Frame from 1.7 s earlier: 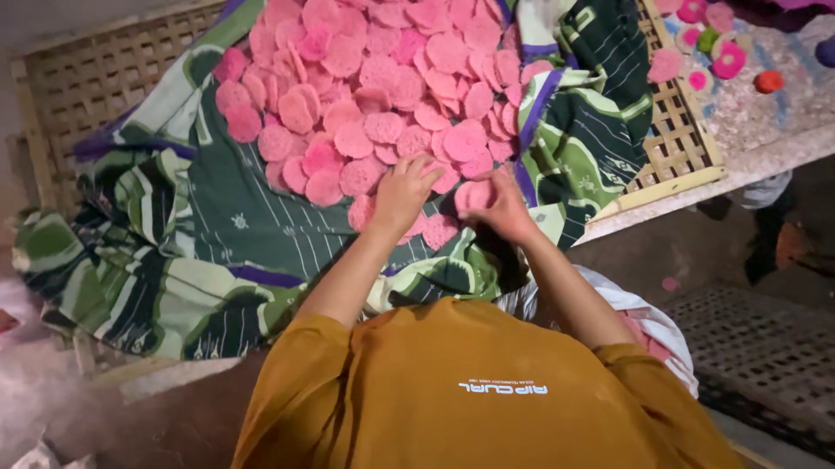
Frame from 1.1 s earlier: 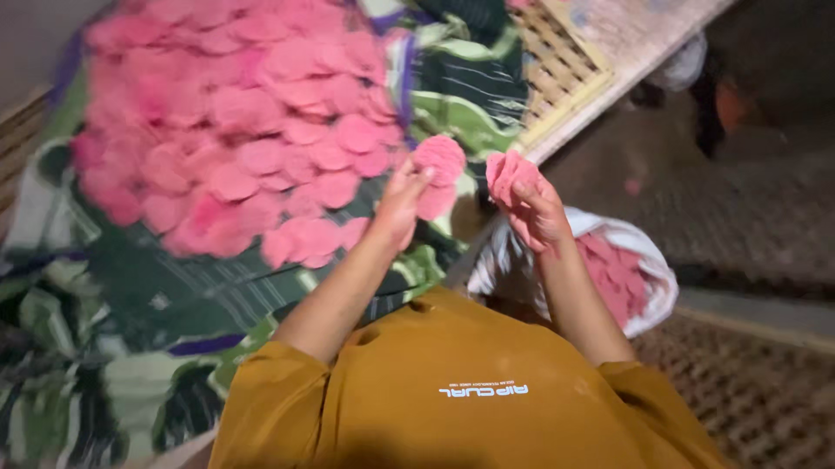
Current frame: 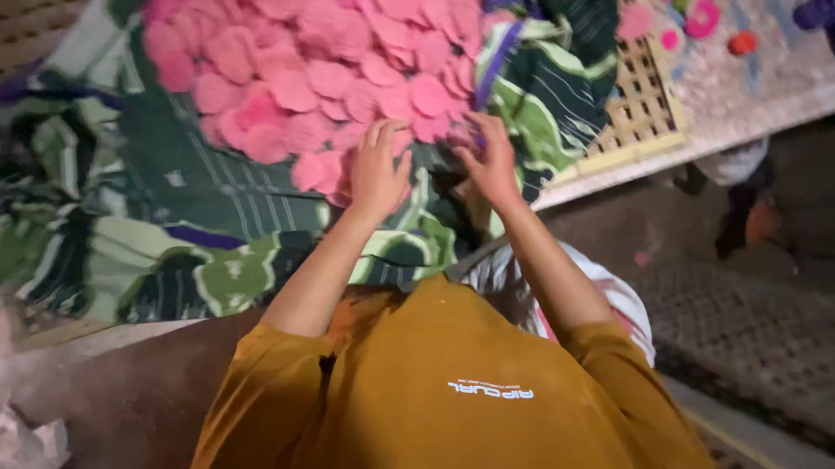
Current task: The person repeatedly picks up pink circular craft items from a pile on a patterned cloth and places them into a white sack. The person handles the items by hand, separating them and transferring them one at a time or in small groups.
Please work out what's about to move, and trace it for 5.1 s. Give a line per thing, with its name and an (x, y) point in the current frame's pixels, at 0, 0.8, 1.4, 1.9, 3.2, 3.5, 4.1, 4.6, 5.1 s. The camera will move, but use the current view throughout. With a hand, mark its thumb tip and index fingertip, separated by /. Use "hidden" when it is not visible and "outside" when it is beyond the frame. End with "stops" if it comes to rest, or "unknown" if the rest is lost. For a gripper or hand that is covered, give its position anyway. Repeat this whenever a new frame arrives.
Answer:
bunch of pink discs: hidden (434, 113) (541, 192) (626, 354) hidden hidden hidden hidden hidden
bunch of pink discs: (389, 137) (383, 140) (481, 147) (598, 325) hidden hidden hidden hidden hidden
bunch of pink discs: hidden hidden hidden hidden (383, 208) (455, 209) (645, 353) hidden hidden
bunch of pink discs: hidden (349, 193) (349, 193) (349, 193) (348, 199) (367, 183) (618, 340) hidden hidden
left hand: (416, 159)/(408, 127) (387, 164)/(375, 115) (468, 145)/(478, 142) (602, 296)/(602, 312) (342, 217)/(346, 178) (363, 187)/(361, 160) (610, 365)/(626, 313) (581, 276)/(589, 256) (349, 185)/(314, 130)
right hand: (460, 151)/(473, 113) (442, 115)/(439, 106) (562, 197)/(548, 181) (636, 353)/(634, 347) (388, 213)/(389, 194) (462, 213)/(453, 196) (651, 355)/(636, 335) (640, 287)/(651, 270) (385, 164)/(386, 115)

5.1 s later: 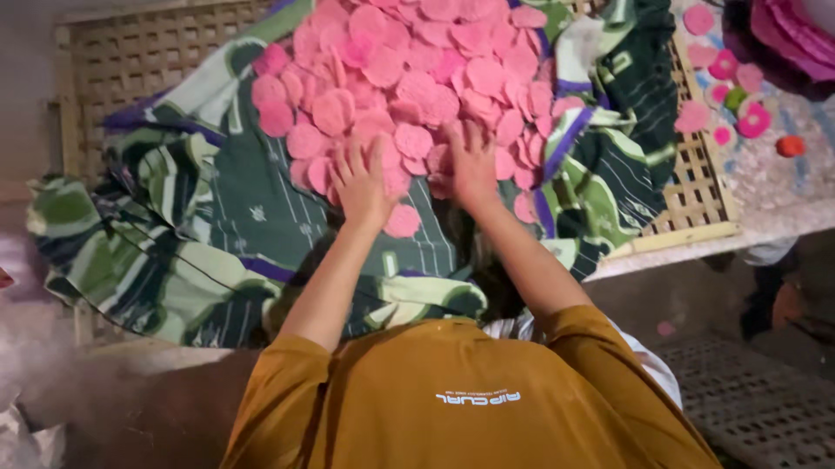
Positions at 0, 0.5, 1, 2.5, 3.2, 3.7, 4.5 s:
bunch of pink discs: (457, 150) (500, 162) (570, 193) hidden hidden hidden hidden
bunch of pink discs: (365, 156) (360, 163) (448, 154) hidden hidden hidden hidden
bunch of pink discs: hidden hidden hidden (423, 241) (398, 216) (676, 352) hidden
bunch of pink discs: hidden hidden hidden (494, 173) (545, 218) (709, 392) hidden
left hand: (403, 191)/(381, 134) (364, 176)/(363, 151) (441, 157)/(439, 135) (424, 240)/(429, 215) (409, 217)/(413, 199) (672, 331)/(692, 335) (531, 275)/(533, 265)
right hand: (438, 175)/(447, 128) (511, 162)/(517, 150) (583, 203)/(581, 191) (474, 210)/(499, 170) (565, 224)/(549, 210) (725, 404)/(704, 369) (698, 330)/(703, 319)

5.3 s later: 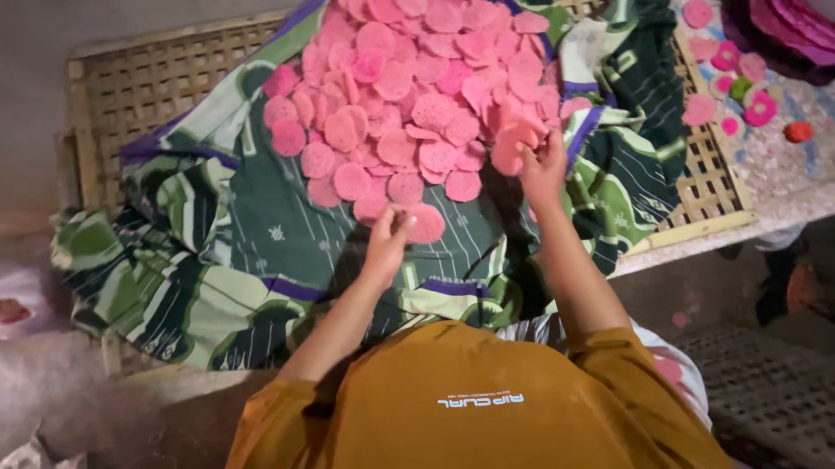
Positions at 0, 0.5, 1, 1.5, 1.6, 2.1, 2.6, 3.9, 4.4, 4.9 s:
bunch of pink discs: (513, 147) (617, 293) (690, 415) hidden hidden hidden hidden hidden hidden hidden
pink disc: (421, 224) (617, 274) hidden hidden hidden hidden hidden hidden hidden hidden
bunch of pink discs: hidden hidden hidden hidden hidden (359, 96) (399, 166) (673, 393) hidden hidden
left hand: (414, 219)/(411, 215) (611, 264)/(624, 248) (743, 380)/(745, 372) (520, 211)/(519, 192) (439, 176)/(436, 158) (335, 89)/(313, 62) (395, 181)/(378, 152) (668, 371)/(664, 363) (640, 268)/(648, 248) (459, 228)/(469, 181)
right hand: (523, 149)/(531, 126) (627, 303)/(628, 268) (697, 410)/(690, 401) (643, 220)/(630, 195) (564, 181)/(551, 159) (372, 86)/(376, 33) (418, 180)/(412, 138) (734, 417)/(708, 398) (708, 316)/(693, 294) (492, 174)/(476, 155)

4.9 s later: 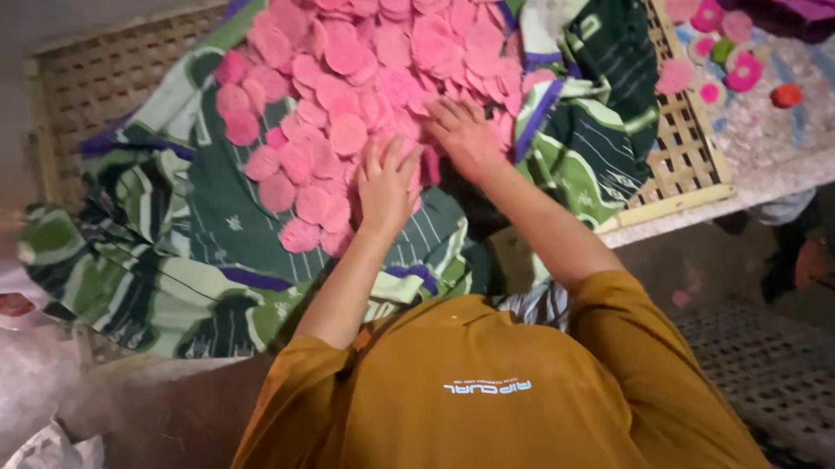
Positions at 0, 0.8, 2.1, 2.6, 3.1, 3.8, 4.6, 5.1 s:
bunch of pink discs: (420, 137) (602, 222) hidden hidden hidden hidden hidden hidden
bunch of pink discs: hidden hidden (420, 173) (445, 182) (500, 160) (714, 369) hidden hidden
bunch of pink discs: hidden hidden hidden (347, 132) (431, 133) (650, 321) (406, 218) (386, 214)
left hand: (415, 195)/(417, 144) (564, 227)/(591, 178) (384, 177)/(332, 127) (353, 143)/(346, 108) (419, 129)/(417, 109) (658, 315)/(671, 310) (412, 229)/(409, 201) (377, 224)/(381, 186)
right hand: (442, 137)/(423, 118) (632, 233)/(606, 245) (422, 194)/(409, 132) (451, 184)/(448, 173) (525, 164)/(500, 155) (732, 379)/(722, 362) (500, 213)/(490, 190) (428, 176)/(431, 161)

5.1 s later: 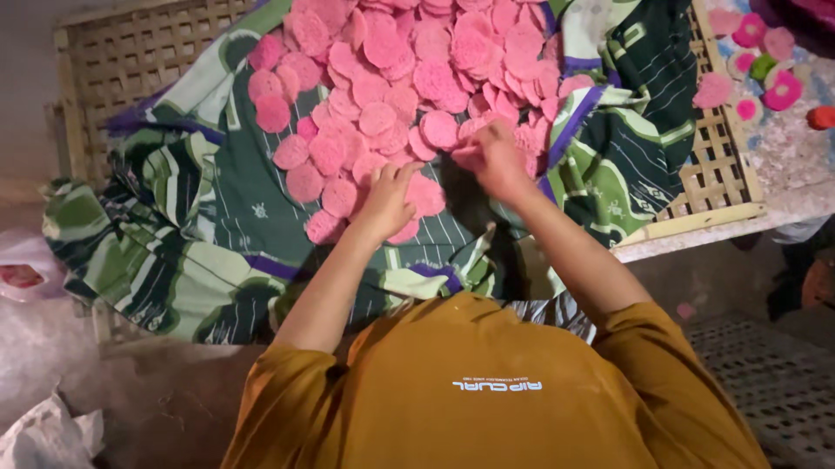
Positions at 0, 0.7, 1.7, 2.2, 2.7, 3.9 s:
green patterned cloth: (352, 208) (352, 208) (352, 208) (365, 191) (351, 177) (349, 190)
bunch of pink discs: (420, 198) (562, 220) hidden hidden hidden hidden
bunch of pink discs: (476, 143) (598, 233) hidden hidden hidden hidden
left hand: (410, 208)/(418, 169) (556, 223)/(558, 195) (502, 203)/(504, 179) (255, 6)/outside outside (357, 149)/(354, 92)
right hand: (466, 162)/(470, 146) (611, 240)/(600, 219) (687, 214)/(694, 201) outside outside (427, 137)/(433, 101)

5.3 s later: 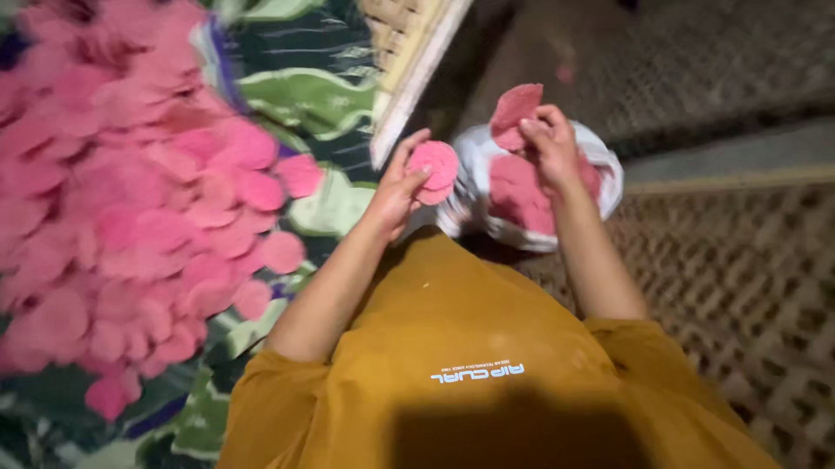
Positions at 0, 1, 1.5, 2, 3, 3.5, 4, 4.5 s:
bunch of pink discs: hidden (226, 168) (237, 136) (197, 187) (560, 179) hidden hidden hidden
bunch of pink discs: hidden hidden (145, 221) (122, 217) (493, 173) hidden hidden hidden
left hand: (427, 173)/(426, 144) (217, 205)/(149, 168) (196, 230)/(166, 205) (118, 217)/(118, 212) (491, 162)/(504, 154) (297, 176)/(273, 150) (234, 225)/(203, 202) (195, 221)/(177, 201)
right hand: (523, 126)/(527, 122) (254, 193)/(215, 138) (228, 148)/(220, 111) (207, 195)/(185, 161) (573, 178)/(569, 171) (400, 108)/(392, 88) (252, 174)/(242, 158) (252, 187)/(251, 161)

